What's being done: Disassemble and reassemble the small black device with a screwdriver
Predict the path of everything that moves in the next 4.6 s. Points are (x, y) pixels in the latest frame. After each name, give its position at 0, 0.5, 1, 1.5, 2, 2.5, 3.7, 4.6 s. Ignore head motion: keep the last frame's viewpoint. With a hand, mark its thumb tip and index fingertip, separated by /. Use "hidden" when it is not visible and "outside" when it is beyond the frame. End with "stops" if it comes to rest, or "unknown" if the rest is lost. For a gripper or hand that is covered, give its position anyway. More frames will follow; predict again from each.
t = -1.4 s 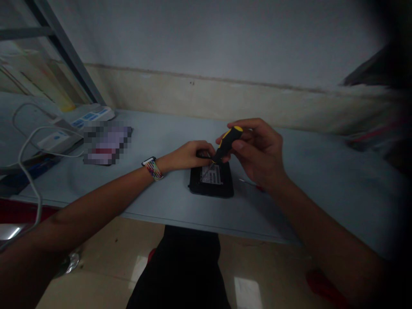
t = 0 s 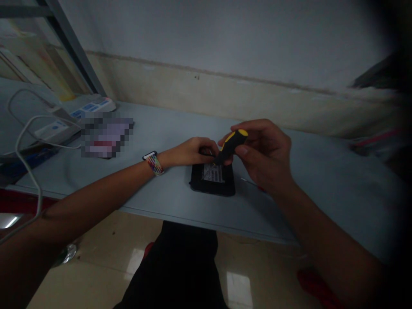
black and yellow screwdriver: (227, 149) (224, 153) (216, 152) (215, 155) (212, 158) stops
left hand: (217, 162)/(217, 159) (217, 163)/(216, 159) (207, 169)/(215, 163) (195, 181)/(211, 173) (198, 189)/(212, 181) stops
right hand: (231, 150)/(233, 131) (222, 158)/(231, 140) (223, 143)/(212, 134) (216, 146)/(221, 140) (217, 148)/(217, 143) (216, 146)/(218, 145) (211, 151)/(224, 147) (214, 144)/(217, 145)

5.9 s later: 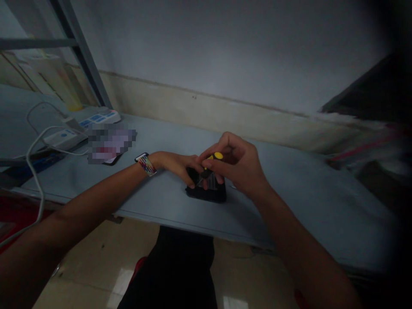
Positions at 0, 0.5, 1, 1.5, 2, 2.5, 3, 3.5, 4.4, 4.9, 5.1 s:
black and yellow screwdriver: (210, 166) (261, 165) (266, 191) (266, 170) (227, 144) (222, 145) stops
left hand: (192, 192)/(206, 188) (195, 193)/(208, 187) (196, 184)/(213, 165) (196, 182)/(210, 159) (189, 140)/(186, 143) (188, 140)/(183, 144) stops
right hand: (197, 166)/(215, 158) (243, 165)/(241, 163) (255, 189)/(257, 192) (255, 167)/(262, 170) (226, 144)/(227, 146) (224, 145)/(224, 144) stops

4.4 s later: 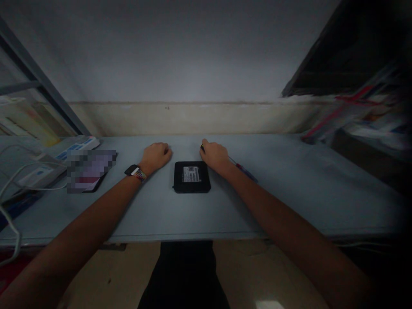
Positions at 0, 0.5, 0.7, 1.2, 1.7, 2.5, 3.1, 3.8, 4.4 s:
black and yellow screwdriver: (203, 149) (202, 148) (203, 149) (206, 141) (204, 139) (188, 143) (187, 144) (188, 143) (184, 146)
left hand: (170, 150)/(166, 155) (170, 150)/(166, 155) (170, 150)/(166, 155) (170, 150)/(167, 154) (171, 150)/(168, 154) (171, 150)/(168, 154) (182, 167)/(187, 165) stops
right hand: (203, 149)/(204, 146) (203, 149)/(204, 146) (203, 149)/(204, 146) (201, 139)/(204, 140) (207, 122)/(206, 134) (186, 140)/(191, 127) (185, 136)/(188, 133) (185, 134)/(190, 131) (185, 136)/(186, 133)

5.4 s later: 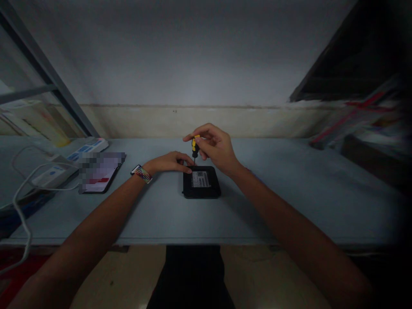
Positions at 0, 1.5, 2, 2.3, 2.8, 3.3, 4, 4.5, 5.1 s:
right hand: (192, 137)/(194, 137) (186, 140)/(197, 138) (196, 138)/(190, 139) (186, 140)/(195, 138) (197, 135)/(190, 138) (189, 140)/(192, 137) (188, 143)/(192, 138) (185, 146)/(195, 136) (196, 139)/(188, 133)

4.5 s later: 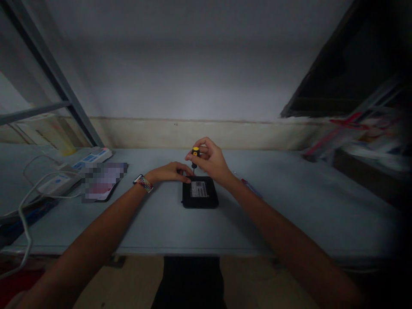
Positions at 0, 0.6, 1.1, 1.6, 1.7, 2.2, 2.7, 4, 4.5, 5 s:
black and yellow screwdriver: (195, 159) (195, 157) (197, 156) (198, 155) (198, 155) (217, 170) (219, 173) (217, 179) stops
left hand: (191, 183)/(192, 180) (191, 183)/(193, 179) (190, 183)/(193, 178) (191, 180)/(191, 180) (191, 180)/(191, 180) (170, 175)/(169, 175) (163, 175)/(164, 176) (206, 186)/(211, 181) stops
right hand: (184, 158)/(194, 149) (195, 152)/(187, 147) (198, 150)/(191, 144) (199, 149)/(192, 143) (199, 149)/(192, 143) (216, 161)/(207, 154) (221, 166)/(213, 159) (219, 171)/(217, 169) (224, 167)/(220, 172) (218, 170)/(218, 169)

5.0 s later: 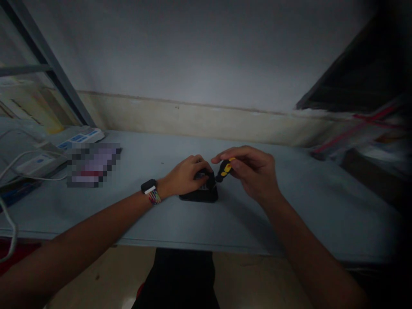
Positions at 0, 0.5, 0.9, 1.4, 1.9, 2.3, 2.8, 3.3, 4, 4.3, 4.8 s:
right hand: (225, 160)/(224, 159) (225, 161)/(231, 155) (227, 163)/(229, 159) (226, 164)/(234, 158) (235, 155)/(223, 158) (224, 163)/(228, 156) (220, 168)/(234, 157) (232, 159)/(220, 157) (231, 161)/(215, 152) (218, 169)/(228, 157) (227, 166)/(217, 153)

